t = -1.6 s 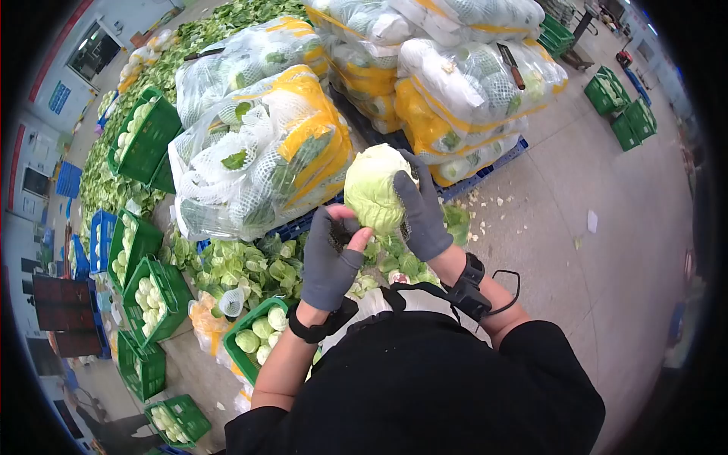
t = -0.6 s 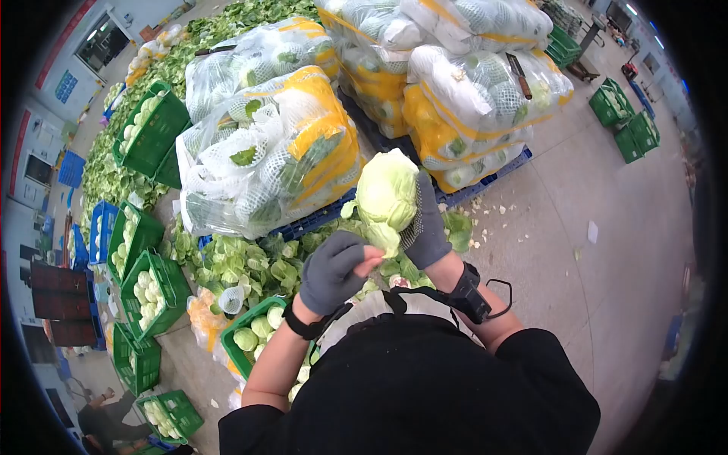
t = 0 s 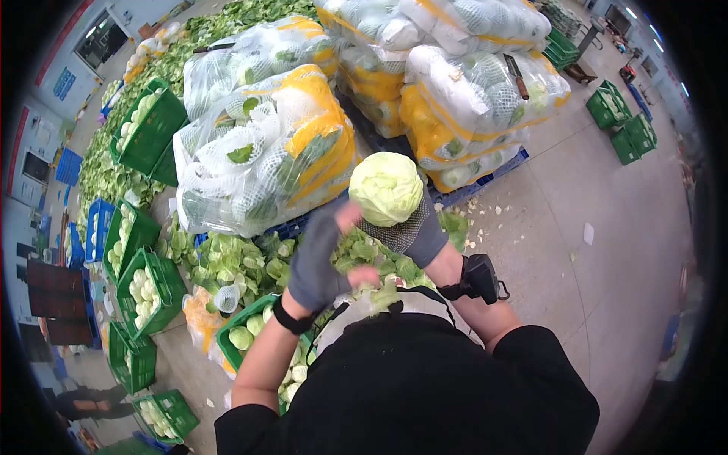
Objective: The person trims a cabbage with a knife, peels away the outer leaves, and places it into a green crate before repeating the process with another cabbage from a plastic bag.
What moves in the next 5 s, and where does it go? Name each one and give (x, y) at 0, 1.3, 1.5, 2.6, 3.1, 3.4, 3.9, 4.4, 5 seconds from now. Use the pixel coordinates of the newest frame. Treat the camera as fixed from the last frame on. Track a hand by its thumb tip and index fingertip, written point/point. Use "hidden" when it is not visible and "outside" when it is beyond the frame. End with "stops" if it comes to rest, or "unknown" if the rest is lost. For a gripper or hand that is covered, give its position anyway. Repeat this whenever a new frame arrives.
small pale cabbage: (386, 189) (409, 175) (409, 179) (406, 169) (387, 188) (392, 164) (336, 191) (364, 177) (316, 135)
pale cabbage leaf piece: hidden hidden hidden hidden (396, 213) (396, 233) hidden hidden hidden
left hand: (376, 251)/(369, 215) (408, 208)/(374, 162) (409, 210)/(378, 171) (402, 200)/(372, 149) (384, 218)/(388, 203) (394, 246)/(388, 226) (342, 218)/(321, 163) (369, 184)/(347, 164) (332, 134)/(297, 131)
right hand: (385, 194)/(365, 175) (443, 154)/(403, 150) (443, 161)/(404, 155) (446, 155)/(403, 146) (419, 163)/(384, 160) (430, 151)/(388, 143) (367, 193)/(345, 192) (521, 107)/(525, 105) (516, 101)/(520, 98)

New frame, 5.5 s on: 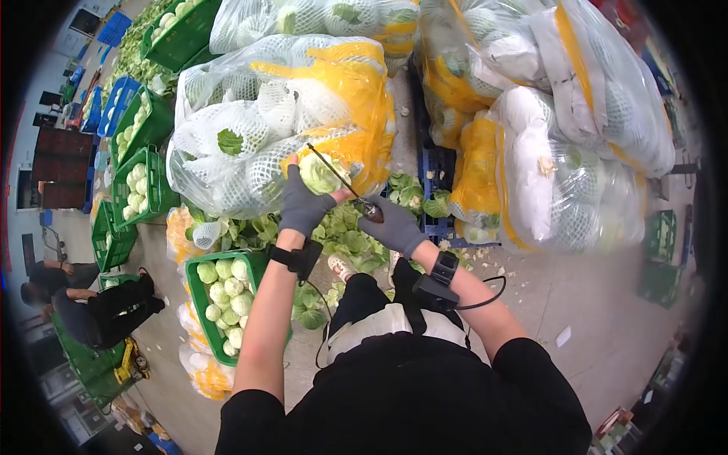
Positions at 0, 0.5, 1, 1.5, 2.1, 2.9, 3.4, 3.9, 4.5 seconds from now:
small pale cabbage: (323, 172) (325, 173) (325, 173) (332, 178) (319, 190) (302, 249) (267, 340) hidden hidden
knife with wooden handle: (342, 181) (323, 164) (306, 153) (334, 178) (455, 198) hidden hidden hidden hidden
left hand: (345, 193)/(295, 157) (334, 175)/(318, 157) (345, 187)/(299, 158) (355, 197)/(307, 161) (339, 212)/(302, 171) (326, 264)/(278, 238) (261, 332)/(258, 338) (231, 256)/(238, 255) (250, 84)/(251, 82)
right hand: (362, 222)/(370, 201) (370, 206)/(372, 198) (346, 196)/(350, 195) (366, 214)/(373, 208) (430, 228)/(444, 214) (569, 204)/(589, 200) (576, 191)/(599, 195) (380, 137)/(391, 114) (260, 95)/(268, 98)

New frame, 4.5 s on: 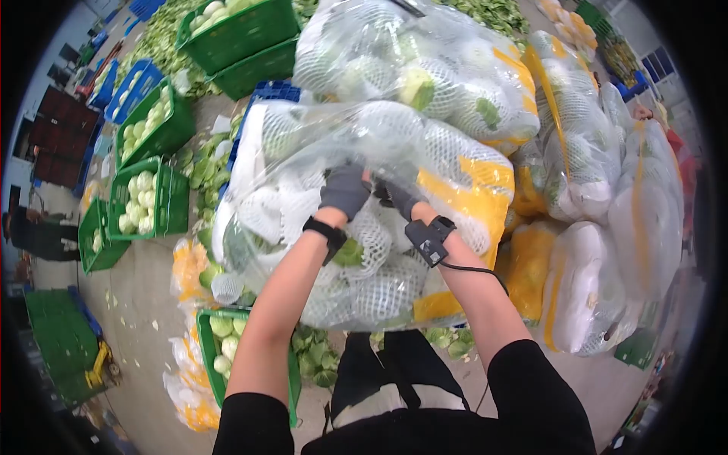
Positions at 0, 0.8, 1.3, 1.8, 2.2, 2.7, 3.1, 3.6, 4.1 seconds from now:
large green cabbage: hidden (363, 177) (347, 201) (302, 327) (233, 382) (327, 380) (295, 424) outside hidden
white foam net sleeve: hidden (364, 182) (418, 212) (318, 269) (338, 230) hidden hidden hidden hidden
left hand: (371, 172)/(366, 166) (345, 197)/(325, 184) (449, 318)/(447, 305) (237, 358)/(270, 318) (218, 415)/(220, 372) (260, 406)/(294, 370) outside/(241, 418) outside outside
right hand: (372, 185)/(371, 185) (400, 187)/(377, 179) (410, 252)/(386, 239) (375, 284)/(348, 251) (412, 205)/(380, 172) (344, 333)/(304, 335) (319, 397)/(281, 390) unknown

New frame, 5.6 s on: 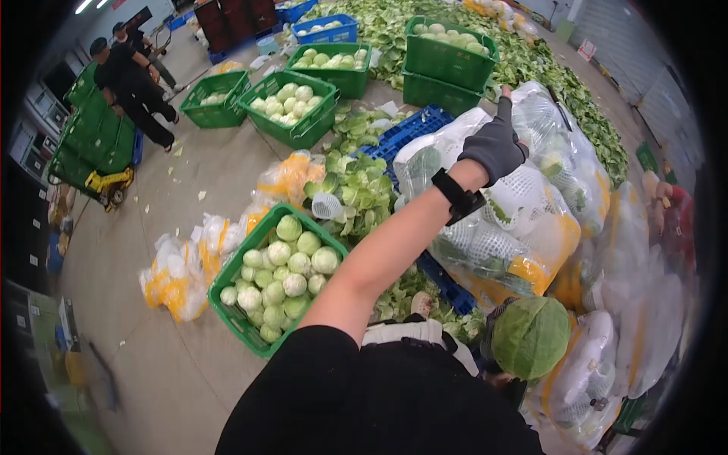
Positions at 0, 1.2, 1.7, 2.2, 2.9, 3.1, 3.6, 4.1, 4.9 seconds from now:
large green cabbage: hidden (486, 368) (497, 324) (498, 296) (530, 299) (515, 300) (518, 305) (548, 297) (530, 303)
left hand: (524, 152)/(500, 94) (451, 357)/(472, 318) (475, 316)/(485, 284) (474, 341)/(465, 269) (510, 298)/(517, 268) (491, 270)/(489, 263) (491, 282)/(481, 246) (531, 333)/(534, 261) (515, 318)/(514, 308)

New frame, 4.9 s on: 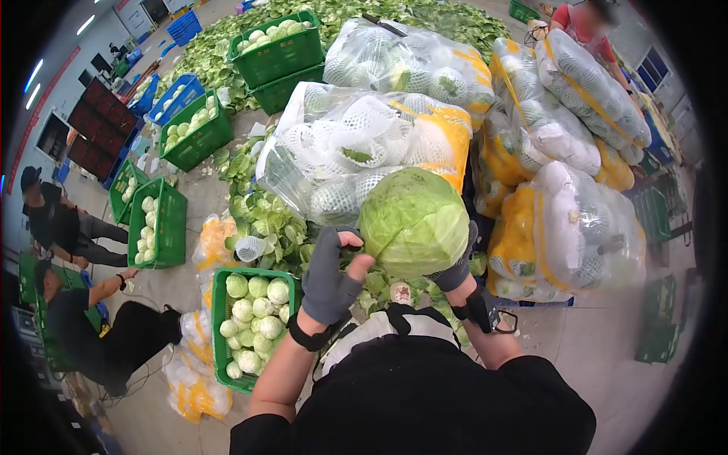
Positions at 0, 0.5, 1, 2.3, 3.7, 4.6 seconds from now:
large green cabbage: (414, 222) (415, 242) (414, 256) (423, 252) (411, 302) (394, 246)
green cabbage leaf: hidden (345, 227) (360, 226) hidden hidden hidden
left hand: (370, 255)/(360, 248) (347, 236)/(335, 220) (325, 222)/(329, 220) (402, 285)/(381, 229) (357, 257)/(360, 251) (370, 276)/(350, 202)
right hand: (473, 215)/(427, 197) (462, 225)/(424, 214) (456, 241)/(424, 232) (452, 238)/(415, 229) (433, 262)/(400, 264) (411, 212)/(382, 204)

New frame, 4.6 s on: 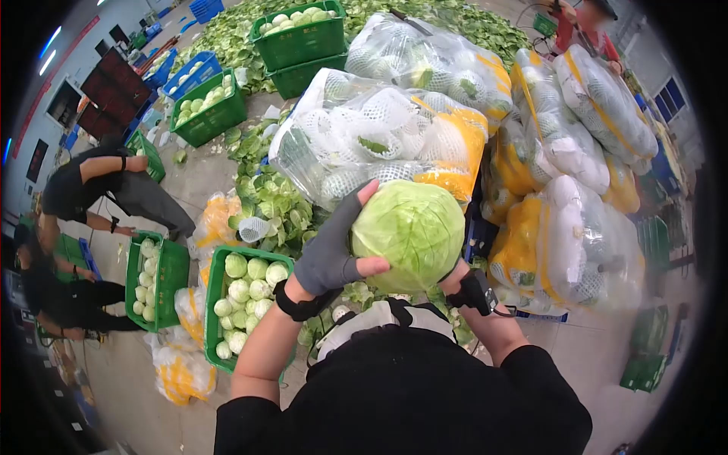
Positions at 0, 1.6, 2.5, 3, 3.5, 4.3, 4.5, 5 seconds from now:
large green cabbage: (408, 235) (396, 220) (551, 306) (574, 310) (574, 335) (580, 348) (576, 350) (563, 358)
left hand: (385, 261)/(370, 185) (378, 284)/(343, 210) (523, 333)/(552, 263) (604, 301)/(604, 272) (606, 329)/(613, 315) (571, 341)/(563, 338) (541, 316)/(547, 299) (573, 309)/(566, 313)
right hand: (427, 204)/(398, 194) (425, 205)/(397, 188) (562, 306)/(556, 280) (592, 304)/(583, 289) (586, 333)/(588, 316) (589, 350)/(592, 331) (586, 352)/(586, 331) (570, 361)/(565, 337)

